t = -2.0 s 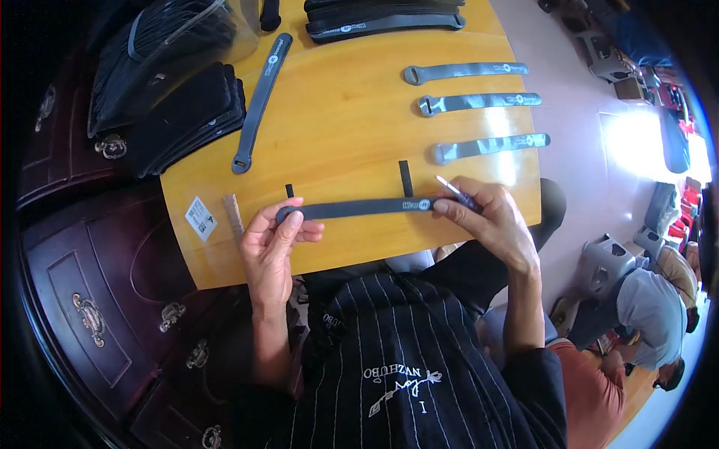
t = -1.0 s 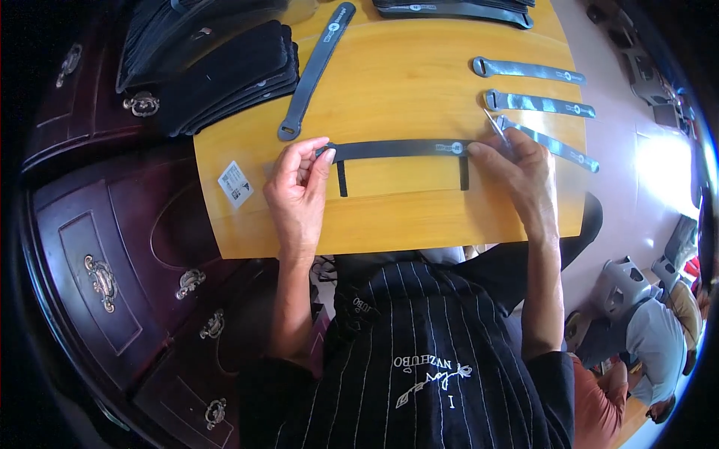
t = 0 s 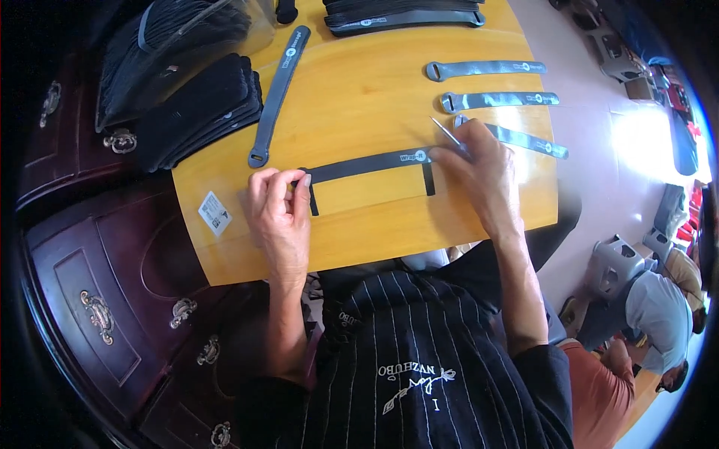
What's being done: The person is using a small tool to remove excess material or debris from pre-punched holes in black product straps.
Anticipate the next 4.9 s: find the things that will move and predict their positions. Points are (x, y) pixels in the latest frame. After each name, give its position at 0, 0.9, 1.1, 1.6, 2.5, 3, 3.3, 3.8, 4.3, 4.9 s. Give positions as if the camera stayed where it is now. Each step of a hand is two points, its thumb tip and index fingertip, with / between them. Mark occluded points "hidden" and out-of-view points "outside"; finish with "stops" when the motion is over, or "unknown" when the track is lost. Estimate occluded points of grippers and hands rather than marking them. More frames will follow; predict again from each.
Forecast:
small purple-handled metal pick tool: (452, 137) (534, 144) (526, 172) (482, 190) (476, 154) (480, 150) (474, 159) (464, 155) (450, 158) (494, 100)
black strap with white logo: (513, 137) (507, 143) (502, 173) (390, 206) (365, 179) (371, 176) (371, 176) (373, 173) stops
left hand: (304, 179)/(298, 175) (434, 173)/(442, 152) (449, 184)/(445, 156) (316, 216)/(312, 204) (299, 190)/(291, 185) (302, 187)/(294, 185) (295, 190)/(287, 187) (295, 188)/(287, 187) (311, 186)/(304, 181) (366, 186)/(362, 180)
right hand: (437, 150)/(458, 152) (519, 151)/(528, 149) (507, 179)/(518, 176) (463, 202)/(473, 198) (457, 170)/(471, 178) (459, 167)/(470, 173) (449, 167)/(467, 177) (447, 163)/(464, 168) (433, 165)/(453, 165) (495, 111)/(502, 106)

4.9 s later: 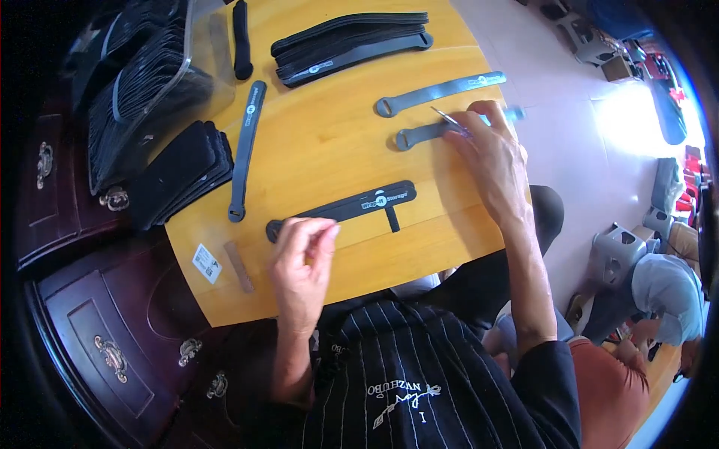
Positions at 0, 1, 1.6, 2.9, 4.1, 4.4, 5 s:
small purple-handled metal pick tool: (453, 122) (450, 214) (446, 189) (431, 190) (444, 102) (400, 249) (446, 219)
black strap with white logo: (449, 127) (351, 247) (336, 225) (343, 217) (333, 220) stops
black strap with white logo: (440, 90) (440, 90) (440, 90) (440, 90) (457, 119) (401, 251) (351, 251)
left hand: (334, 229)/(329, 225) (286, 264)/(291, 254) (280, 240)/(271, 237) (278, 238)/(269, 237) (316, 249)/(310, 246) (358, 263)/(355, 250) (283, 266)/(289, 253)
right hand: (455, 134)/(462, 126) (430, 232)/(438, 227) (423, 207)/(442, 210) (414, 199)/(432, 203) (438, 116)/(445, 107) (401, 255)/(406, 240) (427, 234)/(433, 235)

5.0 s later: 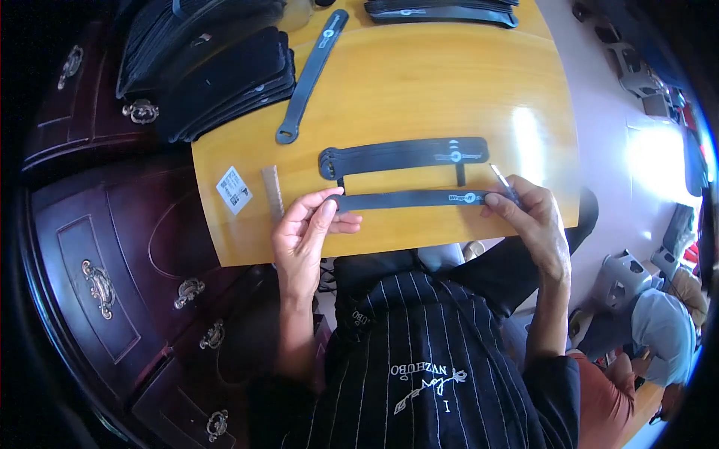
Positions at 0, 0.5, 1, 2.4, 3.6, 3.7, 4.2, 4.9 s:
small purple-handled metal pick tool: (508, 187) (513, 165) (510, 160) (500, 162) (443, 147) (450, 144) (536, 200) (476, 283)
black strap with white logo: (409, 199) (401, 175) (401, 171) (404, 166) stops
thin bundle of black straps: (309, 75) (309, 75) (309, 75) (309, 75) (309, 75) (309, 75) (311, 68) (343, 253)
left hand: (328, 203)/(336, 191) (326, 180)/(319, 175) (330, 175)/(320, 172) (326, 178)/(321, 172) (334, 185)/(328, 183) (331, 193)/(326, 191) (303, 114)/(287, 113) (434, 263)/(421, 239)
right hand: (489, 197)/(490, 201) (481, 178)/(499, 185) (481, 171)/(499, 180) (478, 163)/(502, 169) (437, 158)/(457, 150) (438, 154)/(457, 146) (517, 198)/(530, 214) (450, 292)/(469, 269)

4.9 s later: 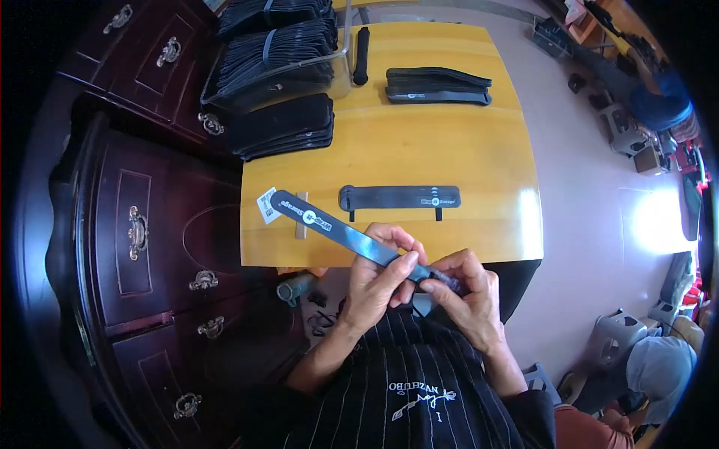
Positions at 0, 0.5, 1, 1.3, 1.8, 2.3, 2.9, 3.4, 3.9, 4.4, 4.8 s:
small purple-handled metal pick tool: (445, 281) (496, 259) (458, 268) (452, 268) (450, 266) (454, 269) (461, 267) (455, 270) (454, 270) (456, 271) (453, 258)
thin bundle of black straps: (351, 238) (395, 247) (406, 233) (404, 241) (398, 257) (418, 256) (427, 286) (421, 266) (419, 270) (423, 284) (437, 298)
left hand: (411, 254)/(404, 239) (441, 277)/(442, 246) (414, 239)/(416, 217) (420, 247)/(417, 222) (425, 254)/(418, 230) (425, 254)/(423, 225) (438, 265)/(428, 242) (431, 259)/(419, 233) (428, 259)/(414, 233) (431, 264)/(416, 240) (439, 259)/(432, 250)
right hand: (424, 285)/(440, 271) (469, 262)/(471, 259) (463, 274)/(461, 265) (454, 279)/(454, 259) (460, 274)/(448, 264) (462, 279)/(449, 265) (473, 276)/(453, 265) (464, 279)/(449, 262) (464, 278)/(449, 262) (467, 278)/(449, 261) (460, 267)/(454, 251)

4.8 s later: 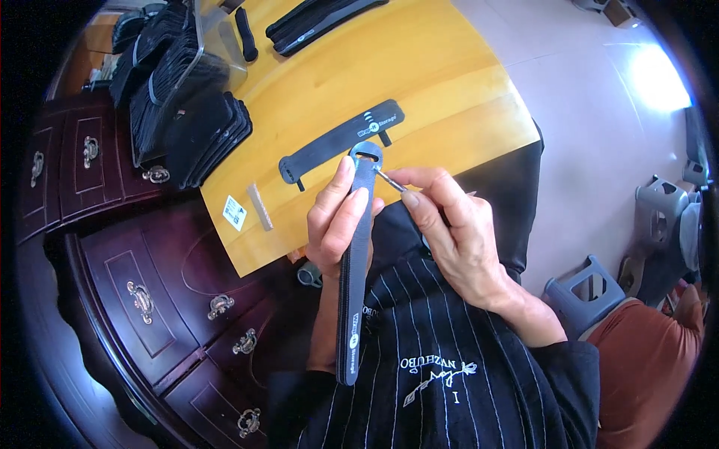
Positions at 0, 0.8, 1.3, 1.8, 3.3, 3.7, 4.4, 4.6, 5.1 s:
small purple-handled metal pick tool: (398, 186) (404, 180) (407, 203) (403, 187) (635, 44) (409, 31) (368, 68) (366, 184) (377, 202)
thin bundle of black straps: (355, 258) (347, 268) (307, 224) (333, 172) (326, 202) (286, 167) (249, 195) (255, 200) (270, 216)
black strap with white logo: hidden hidden hidden hidden (584, 26) (448, 15) (407, 28) stops
left hand: (382, 194)/(356, 191) (393, 212)/(371, 197) (403, 213)/(388, 187) (391, 206)/(392, 187) (383, 297)/(387, 303) (352, 230)/(331, 195) (286, 195)/(297, 169) (297, 190)/(301, 160) (324, 200)/(322, 162)
right hand: (409, 195)/(398, 177) (412, 187)/(415, 168) (430, 217)/(422, 193) (417, 201)/(431, 196) (611, 32)/(611, 38) (419, 39)/(429, 36) (369, 80)/(387, 77) (378, 191)/(380, 180) (388, 212)/(376, 192)

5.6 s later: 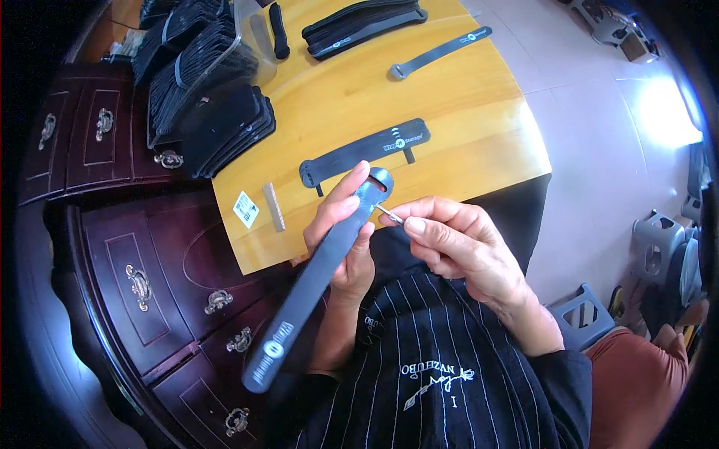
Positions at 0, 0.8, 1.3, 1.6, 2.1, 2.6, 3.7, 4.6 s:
small purple-handled metal pick tool: (397, 219) (400, 208) (404, 216) (405, 209) (398, 208) (397, 204) (401, 211) (406, 224)
thin bundle of black straps: (317, 275) (367, 301) (353, 313) (346, 312) (261, 241) (283, 197) (297, 234) (358, 299)
left hand: (367, 224)/(343, 198) (392, 223)/(373, 211) (396, 229)/(369, 217) (392, 233)/(371, 216) (355, 213)/(345, 196) (375, 196)/(361, 176) (350, 211)/(355, 193) (390, 222)/(376, 213)
right hand: (413, 223)/(391, 219) (413, 220)/(406, 210) (415, 228)/(397, 189) (413, 221)/(393, 183) (411, 224)/(388, 187) (405, 214)/(398, 199) (408, 216)/(397, 186) (422, 222)/(402, 229)

